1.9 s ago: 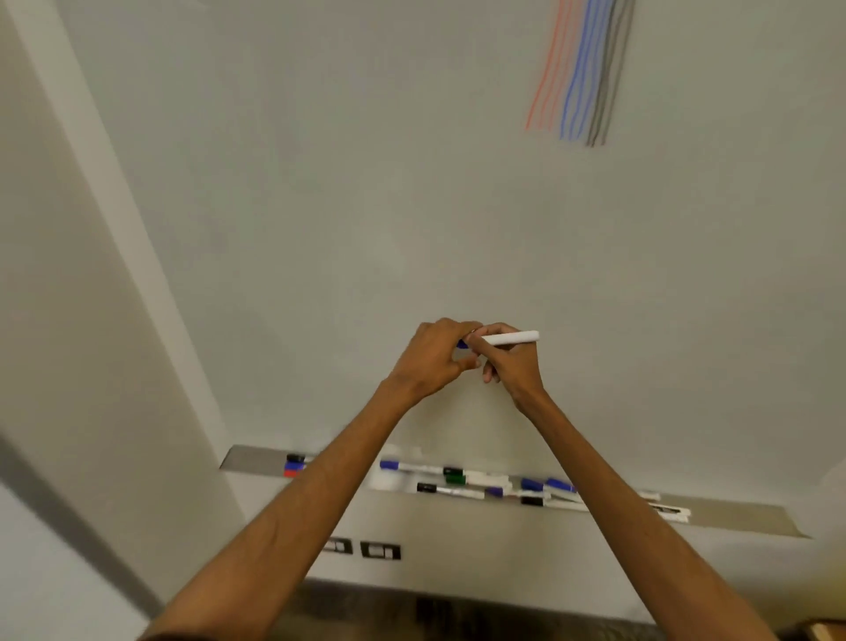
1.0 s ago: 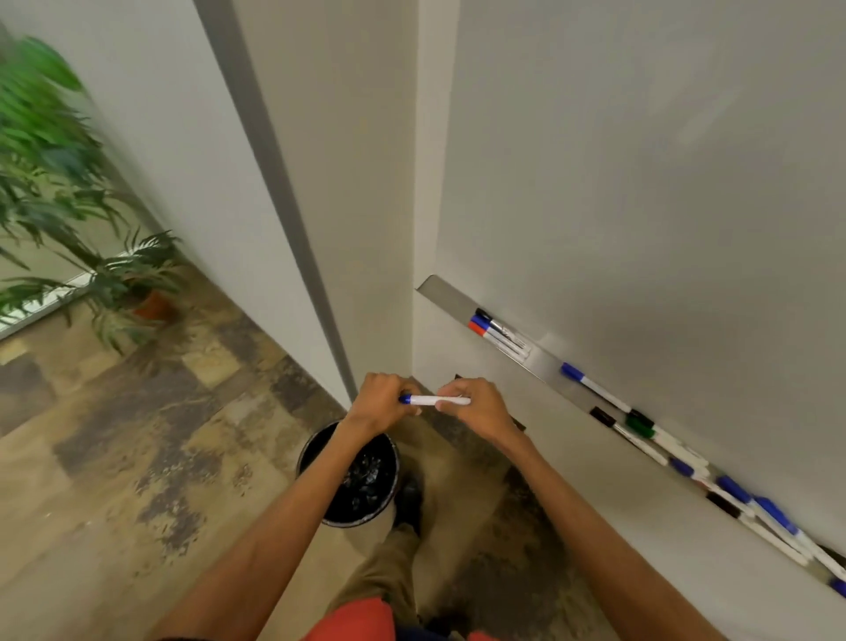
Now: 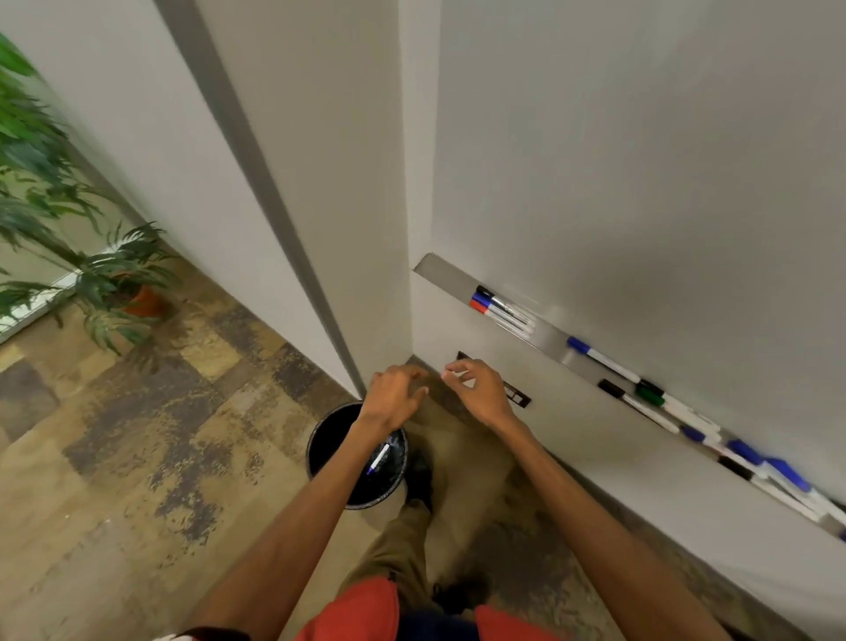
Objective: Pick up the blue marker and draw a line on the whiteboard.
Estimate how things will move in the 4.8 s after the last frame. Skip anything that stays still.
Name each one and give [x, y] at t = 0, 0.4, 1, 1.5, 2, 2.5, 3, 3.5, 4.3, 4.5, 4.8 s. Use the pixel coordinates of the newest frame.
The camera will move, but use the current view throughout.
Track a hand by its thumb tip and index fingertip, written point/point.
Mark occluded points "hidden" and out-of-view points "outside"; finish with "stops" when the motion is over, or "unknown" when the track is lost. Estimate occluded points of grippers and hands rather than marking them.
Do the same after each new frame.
blue marker with black label: [604, 359] [604, 359] [601, 362] [599, 362] [631, 402] [660, 454] [718, 475] outside hidden hidden hidden
blue marker cap: [578, 345] [578, 345] [584, 349] [590, 353] [624, 390] [658, 418] [702, 454] [842, 307] hidden hidden hidden
left hand: [426, 387]/[425, 372] [530, 381]/[529, 369] [554, 375]/[576, 360] [576, 361]/[585, 353] [622, 388]/[621, 389] [654, 440]/[662, 440] [704, 453]/[709, 449] outside unknown
right hand: [443, 375]/[446, 369] [563, 361]/[564, 356] [608, 374]/[610, 360] [596, 369]/[602, 357] [632, 396]/[635, 396] [653, 450]/[666, 450] [723, 471]/[718, 498] outside unknown

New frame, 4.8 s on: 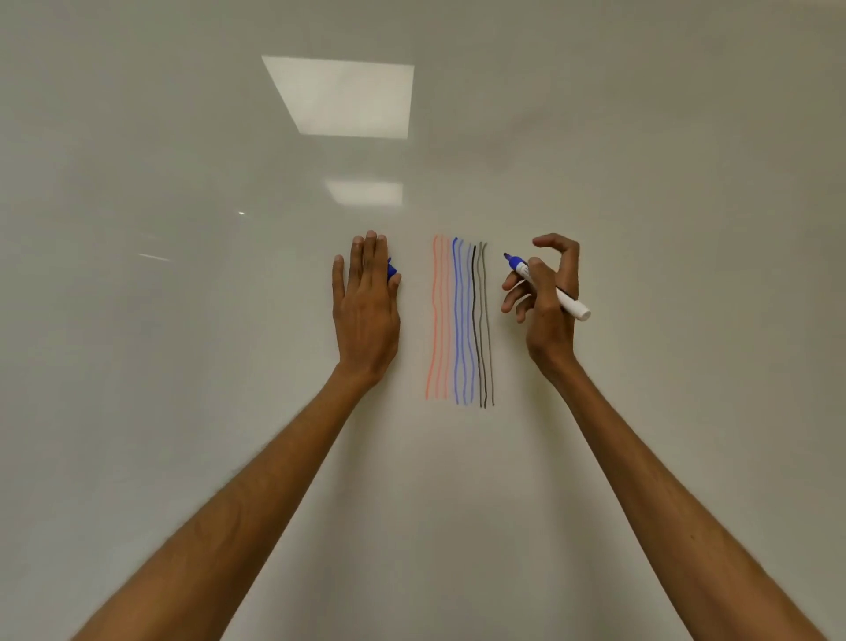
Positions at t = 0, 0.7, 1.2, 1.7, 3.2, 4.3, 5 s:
blue marker with black label: [549, 287] [534, 280] [533, 289] [536, 320] [553, 411] [551, 274] [545, 288]
blue marker cap: [391, 270] [394, 277] [393, 279] [394, 280] stops
right hand: [533, 260]/[529, 251] [505, 252]/[514, 263] [502, 268]/[513, 278] [503, 298]/[516, 309] [509, 401]/[533, 407] [518, 252]/[524, 260] [511, 270]/[518, 276]

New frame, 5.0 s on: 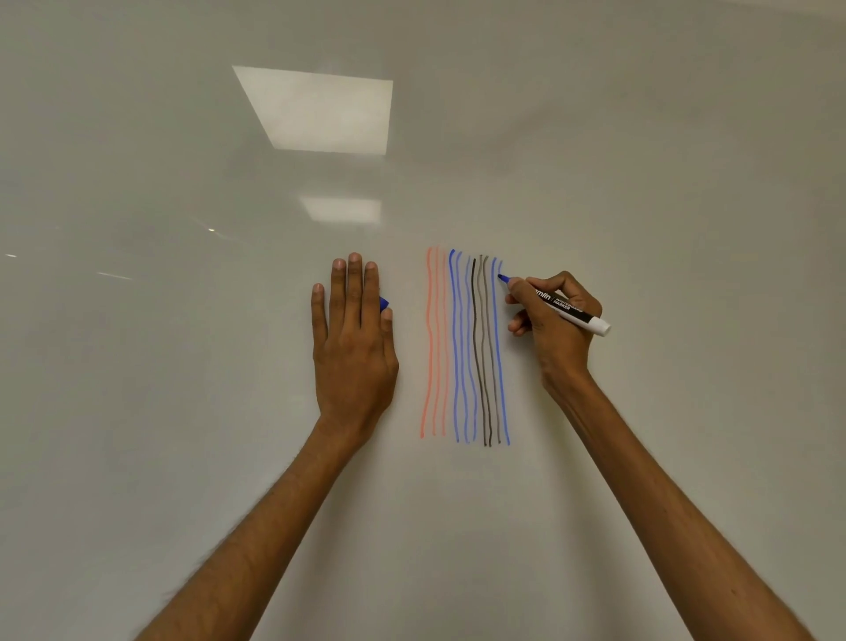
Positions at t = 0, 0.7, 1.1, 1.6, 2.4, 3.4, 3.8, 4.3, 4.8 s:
blue marker with black label: [555, 304] [563, 358] [569, 392] [575, 428] [592, 424] [568, 284] [568, 311] [573, 356] [578, 394]
right hand: [516, 284]/[524, 291] [522, 337]/[533, 348] [525, 373]/[543, 387] [529, 409]/[550, 423] [545, 407]/[563, 423] [526, 265]/[538, 277] [522, 292]/[538, 307] [527, 339]/[548, 355] [530, 380]/[552, 393]

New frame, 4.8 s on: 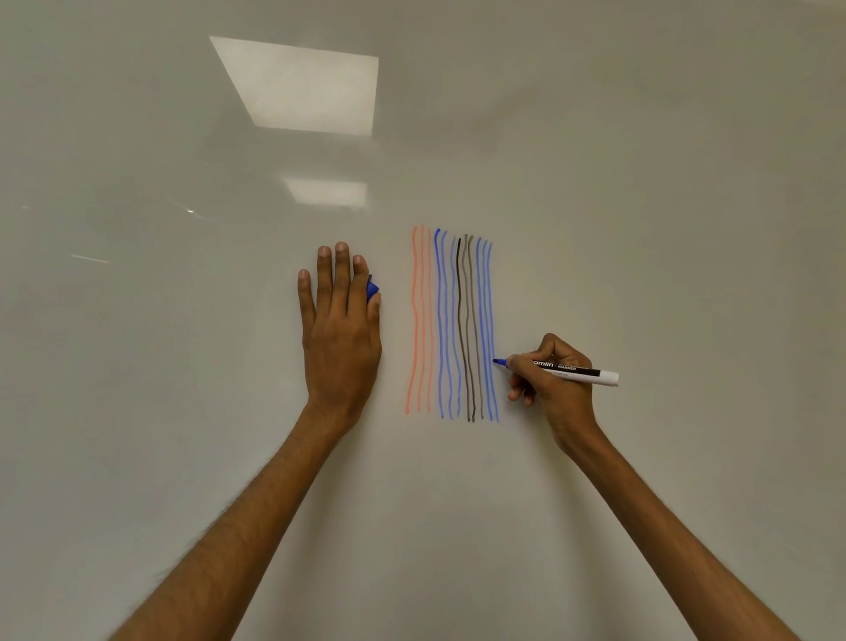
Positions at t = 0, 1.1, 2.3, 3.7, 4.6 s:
blue marker with black label: [558, 370] [572, 428] outside outside outside
blue marker cap: [371, 288] [368, 315] outside outside hidden
left hand: [369, 293]/[349, 253] [360, 322]/[346, 287] outside outside unknown
right hand: [513, 358]/[533, 370] [524, 417]/[540, 428] outside outside unknown

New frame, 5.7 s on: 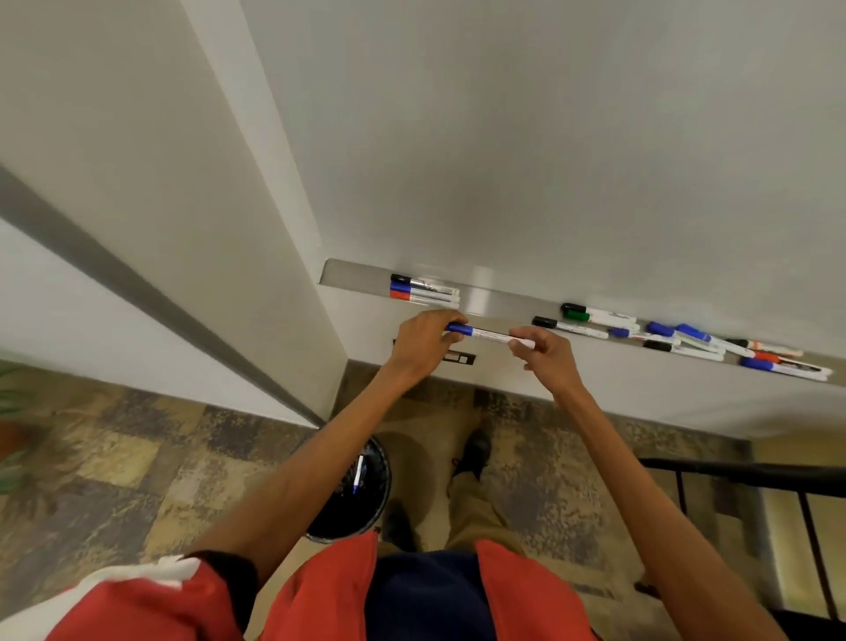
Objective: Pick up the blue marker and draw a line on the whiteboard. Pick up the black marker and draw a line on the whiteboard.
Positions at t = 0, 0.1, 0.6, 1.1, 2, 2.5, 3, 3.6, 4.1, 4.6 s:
blue marker with black label: [490, 336] [498, 324] [503, 310] [504, 314] [492, 314] [492, 314] [492, 314] [492, 314] hidden hidden
blue marker cap: [459, 328] [467, 318] [478, 307] [474, 308] [465, 310] [465, 310] [465, 310] hidden hidden hidden
black marker with white barrel: [571, 328] [571, 328] [571, 328] [571, 328] [572, 327] [596, 351] [635, 366] [818, 158] outside hidden
black marker cap: [543, 322] hidden hidden hidden hidden [576, 339] [602, 341] [707, 128] outside hidden
left hand: [461, 332]/[464, 321] [467, 320]/[470, 310] [469, 314]/[471, 306] [483, 308]/[480, 308] [559, 319]/[563, 316] [594, 336]/[580, 351] [632, 344]/[621, 356] [735, 127]/[736, 137] outside unknown
right hand: [513, 341]/[510, 332] [519, 329]/[514, 322] [519, 317]/[515, 309] [531, 316]/[524, 308] [567, 330]/[573, 324] [589, 352]/[591, 344] [629, 362]/[627, 362] [819, 152]/[831, 135] outside unknown

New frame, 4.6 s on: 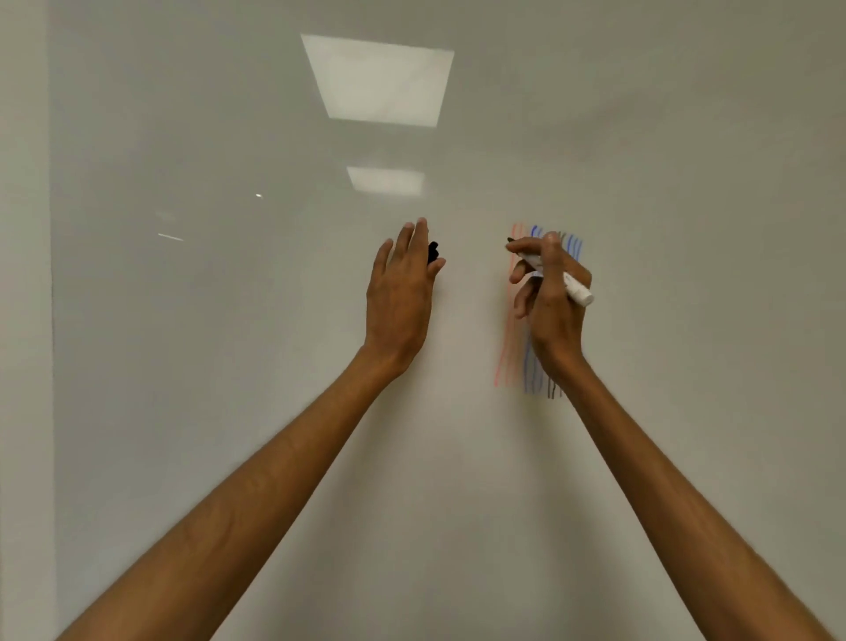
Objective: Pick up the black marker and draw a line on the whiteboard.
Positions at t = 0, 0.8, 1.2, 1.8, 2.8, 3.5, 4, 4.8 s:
black marker with white barrel: [553, 274] [536, 254] [542, 281] [531, 347] [525, 407] [531, 249] [526, 309] [519, 389]
black marker cap: [432, 251] [440, 265] [440, 265] [438, 269] stops
left hand: [434, 257]/[417, 223] [438, 267]/[424, 225] [437, 267]/[424, 227] [434, 271]/[425, 232] stops
right hand: [552, 234]/[509, 250] [512, 236]/[516, 243] [519, 263]/[521, 272] [505, 327]/[513, 340] [496, 390]/[508, 404] [515, 239]/[507, 230] [510, 300]/[499, 293] [502, 379]/[487, 379]

